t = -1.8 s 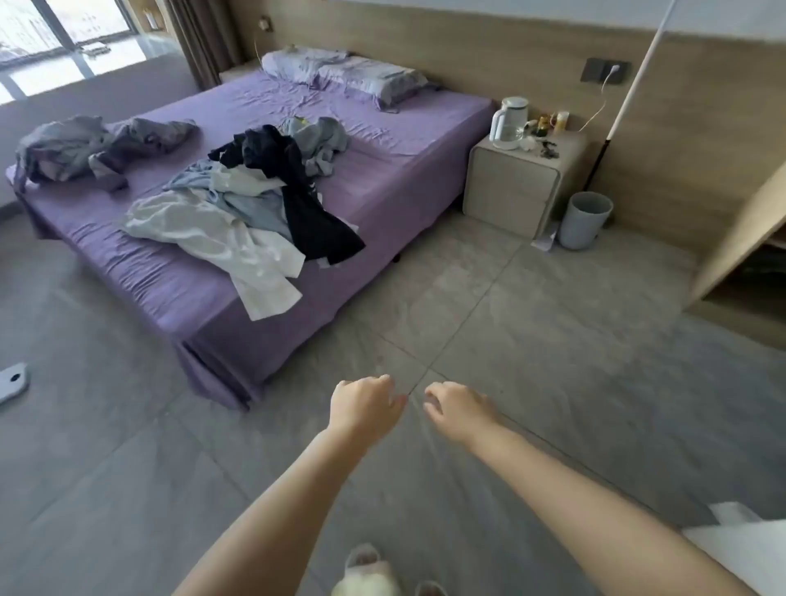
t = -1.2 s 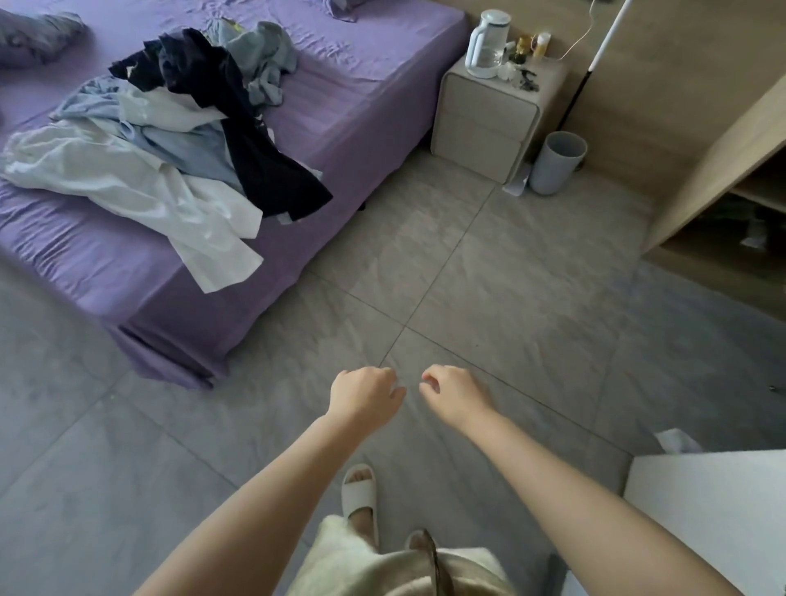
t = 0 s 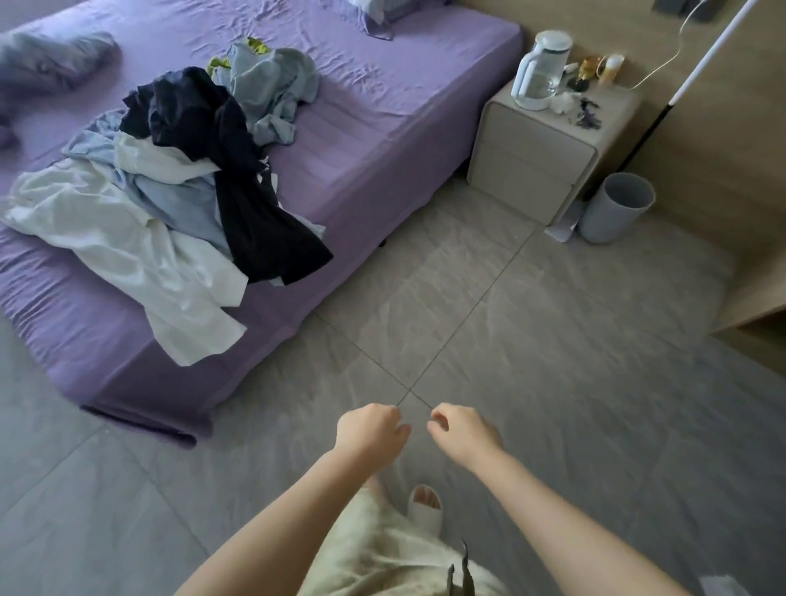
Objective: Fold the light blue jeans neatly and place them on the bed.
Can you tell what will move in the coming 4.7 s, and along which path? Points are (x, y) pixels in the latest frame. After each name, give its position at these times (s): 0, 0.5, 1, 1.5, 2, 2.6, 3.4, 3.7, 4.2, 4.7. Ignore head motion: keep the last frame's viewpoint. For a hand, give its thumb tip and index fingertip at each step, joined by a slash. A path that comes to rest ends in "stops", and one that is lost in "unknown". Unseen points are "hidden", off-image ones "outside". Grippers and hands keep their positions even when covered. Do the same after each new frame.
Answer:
left hand: (405, 418)/(391, 424) (384, 321)/(375, 330) (396, 251)/(386, 260) (434, 190)/(424, 203) (428, 146)/(419, 158) (408, 107)/(402, 119) (393, 56)/(389, 70) (361, 53)/(358, 67) (300, 47)/(298, 60) (248, 39)/(251, 51)
right hand: (430, 418)/(430, 413) (419, 321)/(421, 324) (431, 251)/(432, 256) (454, 190)/(453, 194) (446, 148)/(446, 154) (436, 100)/(436, 108) (400, 55)/(399, 63) (373, 48)/(374, 56) (323, 36)/(324, 45) (279, 30)/(284, 34)

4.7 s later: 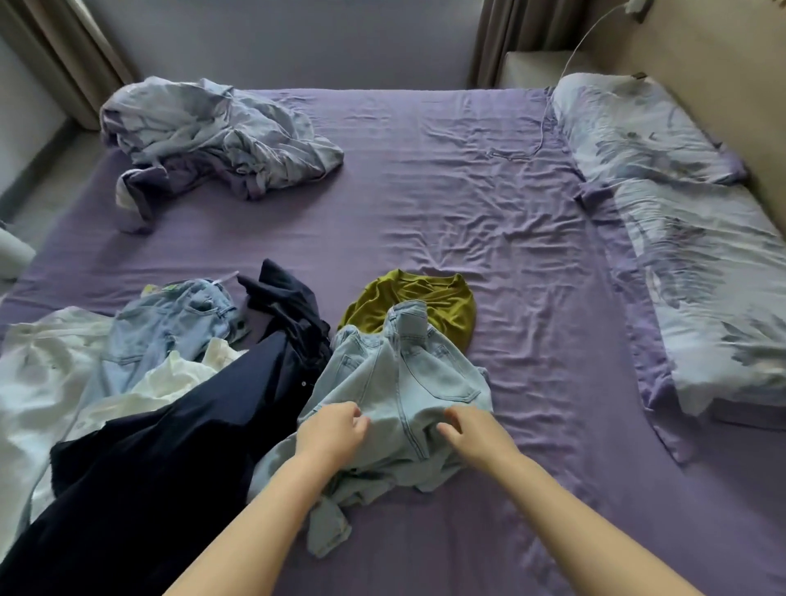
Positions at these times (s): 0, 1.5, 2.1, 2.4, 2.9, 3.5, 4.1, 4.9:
light blue jeans: (393, 412) (419, 465) (465, 555) (481, 539) (635, 575) outside outside hidden
left hand: (366, 410)/(359, 423) (439, 379)/(430, 299) (629, 170)/(598, 226) (525, 156)/(523, 221) (687, 371)/(568, 353) outside unknown
right hand: (440, 420)/(445, 427) (467, 368)/(453, 349) (668, 502)/(690, 395) (616, 502)/(605, 470) outside outside unknown

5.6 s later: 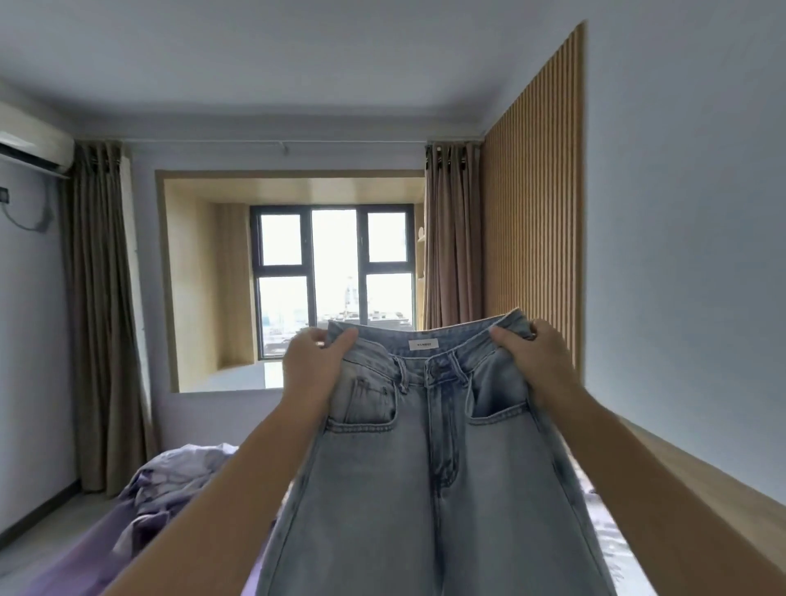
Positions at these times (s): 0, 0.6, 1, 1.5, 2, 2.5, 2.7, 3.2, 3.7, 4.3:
light blue jeans: (436, 473) (385, 506) (383, 510) (387, 505) (408, 512) (401, 526) (430, 574) outside outside outside
left hand: (356, 327)/(343, 339) (395, 360)/(391, 363) (367, 377)/(379, 370) (355, 359)/(351, 348) (355, 343)/(351, 343) (315, 346)/(306, 354) (309, 382)/(299, 394) outside outside outside
right hand: (487, 327)/(504, 335) (400, 398)/(378, 361) (421, 393)/(445, 359) (415, 401)/(431, 385) (454, 502)/(450, 486) (452, 514)/(457, 524) (465, 513)/(496, 541) outside outside outside

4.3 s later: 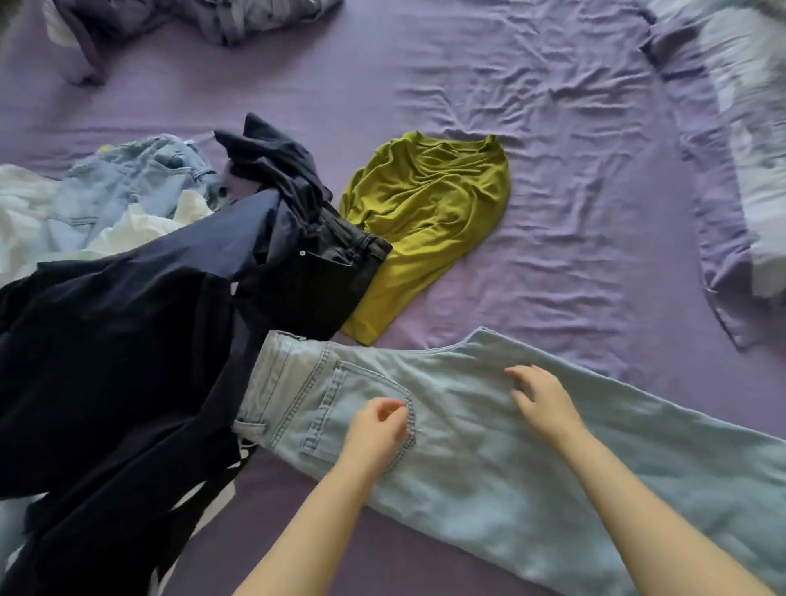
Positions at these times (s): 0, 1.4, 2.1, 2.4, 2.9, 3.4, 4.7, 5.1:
light blue jeans: (516, 455) (595, 424) (621, 401) (635, 404) (658, 416) (624, 404) (634, 424) (607, 418)
left hand: (403, 410)/(405, 407) (572, 340)/(576, 340) outside (766, 465)/(777, 483) (759, 403)/(774, 402) (749, 399)/(708, 406) outside (672, 501)/(676, 455)
right hand: (518, 397)/(507, 373) (765, 373)/(759, 359) outside outside (779, 464)/(785, 462) (769, 439)/(775, 426) outside outside

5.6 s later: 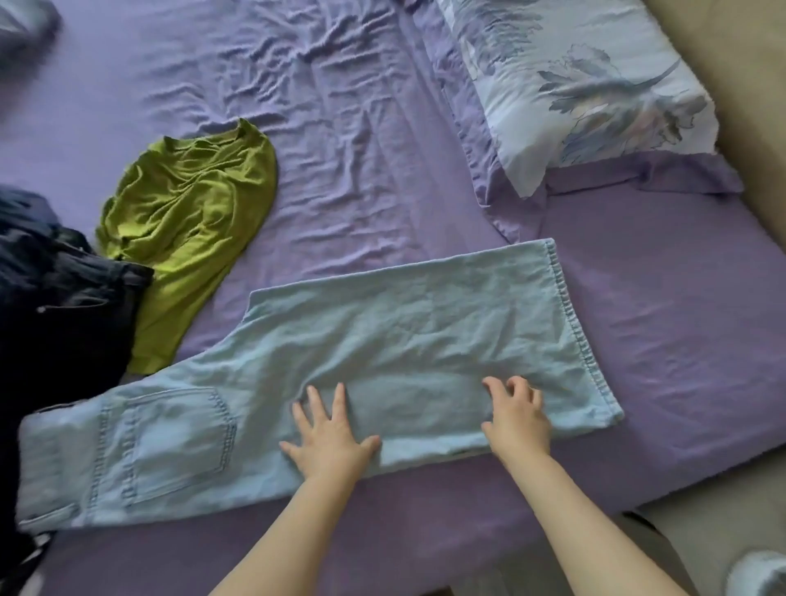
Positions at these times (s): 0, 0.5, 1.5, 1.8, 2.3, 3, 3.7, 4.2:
light blue jeans: (338, 381) (338, 381) (274, 393) (287, 390) (407, 366) (420, 362) stops
left hand: (379, 434)/(337, 379) (195, 448)/(193, 401) (82, 451)/(61, 458) (117, 398)/(116, 401) (262, 390)/(266, 358) (312, 398)/(291, 362) (288, 413)/(252, 368) (266, 358)/(215, 335)
right hand: (484, 416)/(486, 375) (255, 423)/(251, 376) (200, 433)/(209, 382) (128, 407)/(140, 378) (362, 386)/(374, 363) (386, 389)/(416, 333) (333, 385)/(351, 338) (340, 382)/(356, 336)

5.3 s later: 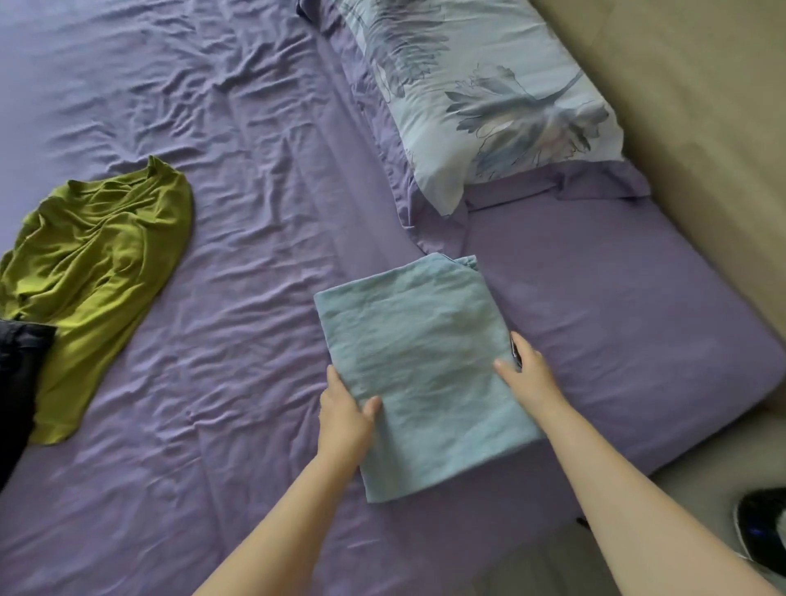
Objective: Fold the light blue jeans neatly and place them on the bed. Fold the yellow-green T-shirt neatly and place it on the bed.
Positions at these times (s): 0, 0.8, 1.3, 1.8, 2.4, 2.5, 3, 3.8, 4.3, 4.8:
light blue jeans: (427, 371) (571, 294) (558, 289) stops
yellow-green T-shirt: (98, 270) (98, 270) (98, 270) (98, 270) (98, 270) (98, 270) (100, 284) (6, 403) outside hidden
left hand: (376, 395)/(347, 367) (501, 337)/(503, 315) (419, 371)/(419, 359) (225, 423)/(229, 414) (87, 381)/(84, 360) (91, 369)/(76, 345) (116, 388)/(124, 386) outside unknown
right hand: (494, 363)/(505, 338) (654, 288)/(671, 271) (477, 345)/(479, 319) (297, 371)/(301, 345) (149, 391)/(157, 344) (158, 399)/(165, 345) (162, 382)/(175, 344) outside unknown

